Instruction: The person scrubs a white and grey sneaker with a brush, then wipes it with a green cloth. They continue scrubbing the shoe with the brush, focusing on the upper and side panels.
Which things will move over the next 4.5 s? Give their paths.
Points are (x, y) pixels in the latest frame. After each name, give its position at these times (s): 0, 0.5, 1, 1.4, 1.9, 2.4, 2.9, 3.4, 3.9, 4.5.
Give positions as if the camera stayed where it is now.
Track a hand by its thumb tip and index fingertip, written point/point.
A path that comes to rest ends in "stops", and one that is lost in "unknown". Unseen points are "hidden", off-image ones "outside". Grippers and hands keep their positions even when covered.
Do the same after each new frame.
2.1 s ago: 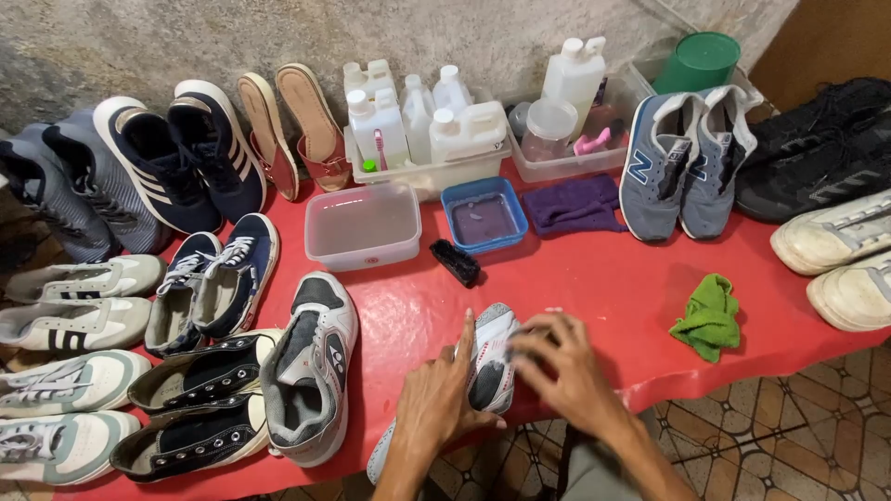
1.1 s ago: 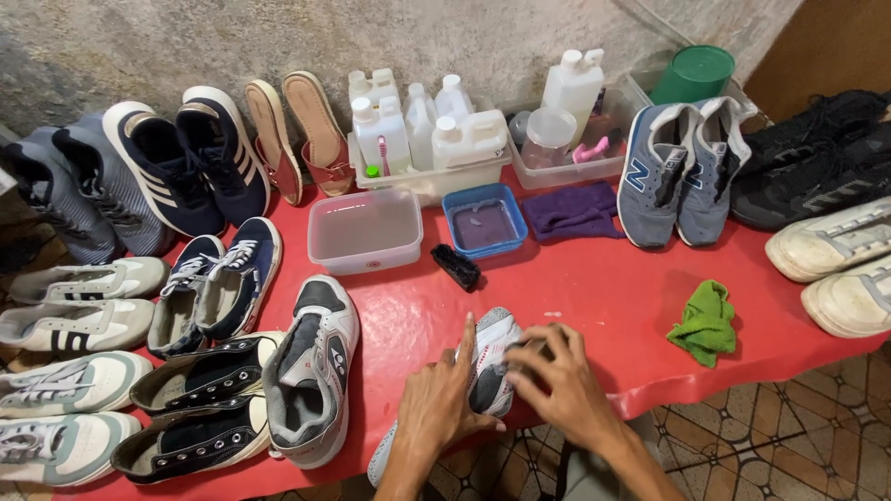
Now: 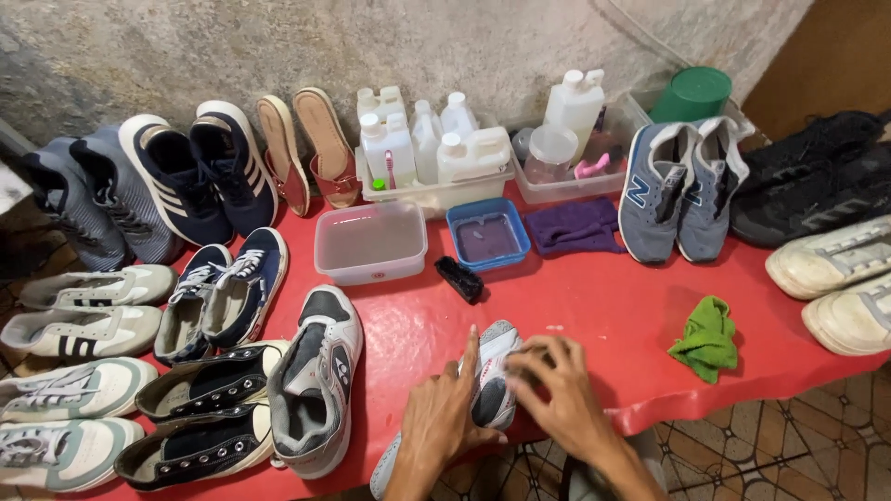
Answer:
wooden scrub brush: (535, 363) (527, 358) (527, 356) (533, 353) (523, 359) (520, 363) (516, 363) (521, 363) (526, 366) (528, 367)
right hand: (506, 382)/(505, 367) (498, 372)/(502, 357) (494, 371)/(501, 353) (502, 364)/(507, 348) (494, 374)/(500, 357) (497, 386)/(497, 371) (493, 389)/(495, 374) (496, 393)/(499, 380) (504, 395)/(502, 383) (510, 389)/(509, 376)

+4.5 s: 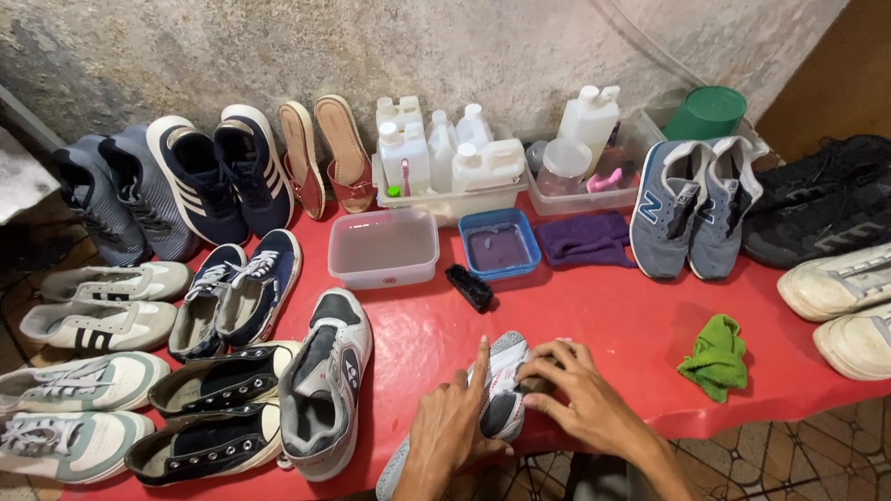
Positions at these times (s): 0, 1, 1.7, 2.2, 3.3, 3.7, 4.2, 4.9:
wooden scrub brush: (539, 377) (525, 382) (562, 367) (564, 364) (536, 379) (541, 368) (534, 367) (526, 379)
right hand: (520, 398)/(519, 385) (500, 398)/(500, 386) (540, 370)/(540, 358) (545, 364)/(541, 355) (506, 415)/(504, 389) (518, 380)/(519, 368) (514, 373)/(512, 369) (503, 397)/(503, 383)

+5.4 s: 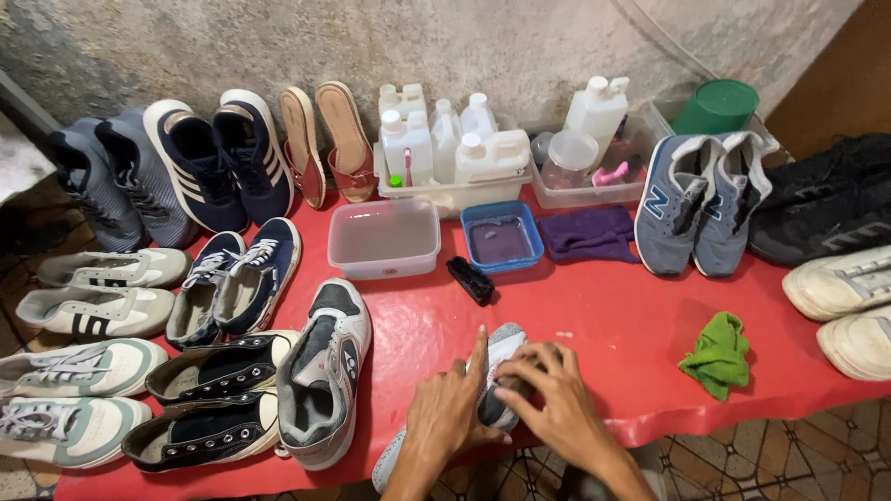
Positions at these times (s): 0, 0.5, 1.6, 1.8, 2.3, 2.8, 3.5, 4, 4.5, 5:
white and grey sneaker: (490, 397) (496, 398) (479, 407) (479, 408) (493, 399) (492, 403) (489, 409) (484, 414) (493, 394) (494, 393)
wooden scrub brush: (521, 380) (584, 343) (603, 355) stops
green cloth: (717, 355) (717, 355) (709, 350) (604, 350) (551, 358) (514, 349) (499, 357) (497, 354) (529, 337) (529, 345)
left hand: (508, 439)/(481, 327) (510, 446)/(480, 330) (494, 455)/(452, 345) (493, 454)/(454, 344) (501, 444)/(479, 333) (504, 442)/(477, 332) (503, 440)/(467, 337) (496, 430)/(467, 346) (505, 437)/(464, 357) (504, 438)/(465, 359)
right hand: (495, 394)/(496, 379) (558, 347)/(571, 327) (695, 357)/(730, 317) (621, 368)/(626, 332) (541, 361)/(536, 337) (555, 395)/(504, 363) (540, 391)/(490, 386) (512, 398)/(483, 391) (551, 383)/(514, 360) (556, 378)/(519, 356)

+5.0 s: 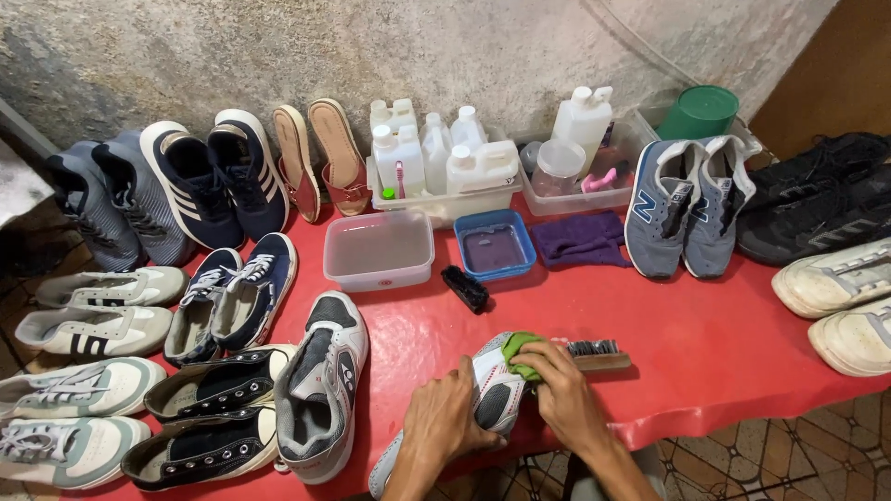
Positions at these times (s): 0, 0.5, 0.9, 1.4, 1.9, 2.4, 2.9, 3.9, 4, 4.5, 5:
green cloth: (523, 352) (492, 355) (535, 350) (544, 369) (529, 356) (518, 376) (548, 378) (542, 359) (546, 360) (519, 346) (518, 347)
right hand: (552, 384)/(514, 363) (532, 387)/(491, 378) (540, 371)/(528, 358) (544, 364)/(541, 362) (553, 413)/(518, 379) (552, 424)/(504, 399) (551, 387)/(546, 375) (542, 390)/(532, 368) (545, 370)/(541, 363) (518, 390)/(505, 370) (517, 378)/(504, 360)

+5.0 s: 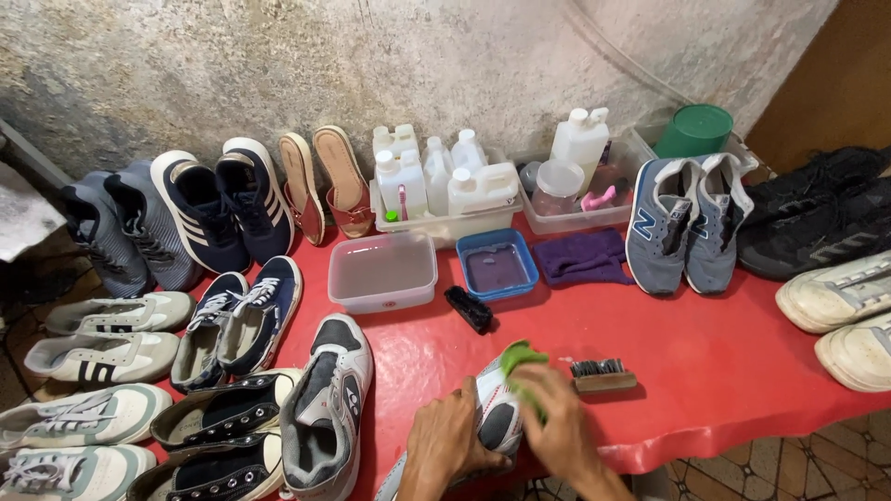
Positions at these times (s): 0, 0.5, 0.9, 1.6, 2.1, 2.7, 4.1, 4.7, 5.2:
white and grey sneaker: (494, 420) (494, 420) (483, 436) (489, 429) (493, 420) stops
green cloth: (521, 366) (502, 371) (499, 375) (515, 388) (531, 391) (533, 391) (545, 386) (508, 379) (541, 397)
left hand: (507, 466)/(467, 400) (505, 462)/(468, 400) (494, 442)/(469, 376) (504, 463)/(467, 395) (507, 468)/(468, 400) (506, 465)/(468, 397) (508, 465)/(468, 394) (503, 464)/(467, 393) (506, 467)/(466, 383)
right hand: (520, 398)/(507, 380) (509, 397)/(499, 386) (490, 427)/(479, 411) (516, 434)/(499, 417) (528, 427)/(523, 405) (526, 437)/(520, 413) (539, 380)/(530, 379) (502, 409)/(494, 393) (535, 401)/(532, 375)

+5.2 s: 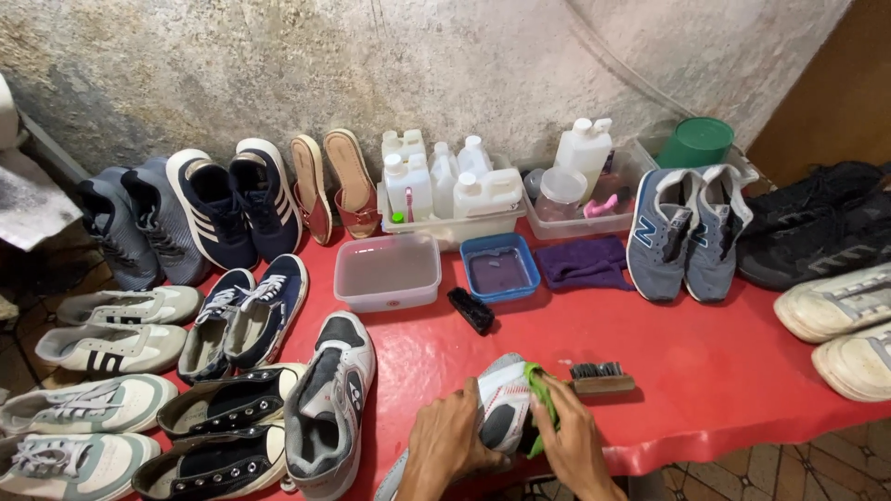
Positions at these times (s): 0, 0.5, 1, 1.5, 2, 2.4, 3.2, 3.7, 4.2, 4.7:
white and grey sneaker: (496, 420) (469, 424) (483, 432) (512, 474) (509, 486) (503, 484) (487, 469) (523, 461) (515, 468) (498, 464)
green cloth: (540, 395) (674, 408) (699, 385) stops
left hand: (505, 463)/(467, 381) (496, 457)/(437, 381) (466, 464)/(439, 418) (500, 497)/(444, 430) outside/(427, 440) (508, 499)/(404, 456) unknown
right hand: (534, 399)/(532, 374) (682, 387)/(679, 388) (570, 421)/(560, 413) outside/(546, 462) outside/(547, 450) outside/(563, 452) outside/(548, 452) outside/(561, 414) outside/(530, 413) (587, 409)/(623, 373)

